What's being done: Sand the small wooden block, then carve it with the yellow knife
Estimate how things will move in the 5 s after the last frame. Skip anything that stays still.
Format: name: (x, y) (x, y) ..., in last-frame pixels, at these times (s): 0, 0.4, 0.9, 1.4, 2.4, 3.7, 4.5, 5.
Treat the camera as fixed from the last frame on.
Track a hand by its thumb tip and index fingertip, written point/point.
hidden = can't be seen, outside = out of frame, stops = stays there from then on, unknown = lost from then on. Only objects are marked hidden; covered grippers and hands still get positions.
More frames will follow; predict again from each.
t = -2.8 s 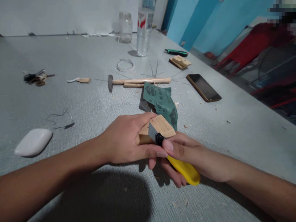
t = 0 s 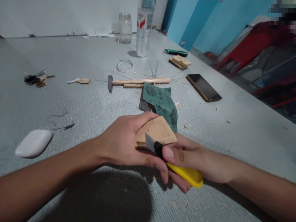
small wooden block: (155, 131) (152, 127) (156, 132) (154, 133) (138, 108) (135, 105) (133, 96) (129, 103)
yellow utility knife: (178, 167) (177, 157) (181, 168) (172, 169) (158, 130) (159, 123) (154, 117) (155, 119)
left hand: (167, 174)/(163, 124) (167, 149)/(159, 123) (166, 172)/(163, 124) (160, 174)/(161, 119) (163, 138)/(156, 109) (158, 128)/(150, 100) (156, 104)/(152, 104) (151, 120)/(143, 98)
right hand: (161, 146)/(165, 180) (165, 132)/(164, 169) (160, 150)/(166, 181) (155, 156)/(161, 176) (142, 124)/(146, 138) (148, 118)/(152, 131) (144, 101)/(147, 122) (142, 108)/(145, 128)

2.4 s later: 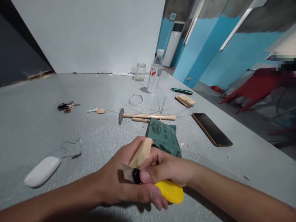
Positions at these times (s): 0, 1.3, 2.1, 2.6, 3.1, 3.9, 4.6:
small wooden block: (141, 154) (139, 148) (138, 140) (133, 144) (135, 143) (134, 146) (137, 140)
yellow utility knife: (158, 186) (160, 175) (155, 167) (156, 170) (157, 168) (157, 172) (157, 164)
left hand: (161, 201)/(158, 156) (158, 183)/(153, 143) (158, 154)/(155, 149) (152, 169)/(147, 139) (153, 160)/(149, 140) (151, 169)/(146, 140) (154, 157)/(150, 175)
right hand: (142, 176)/(145, 190) (149, 169)/(153, 181) (147, 150)/(149, 169) (144, 157)/(145, 177) (145, 154)/(150, 172) (145, 159)/(146, 178) (146, 149)/(151, 171)

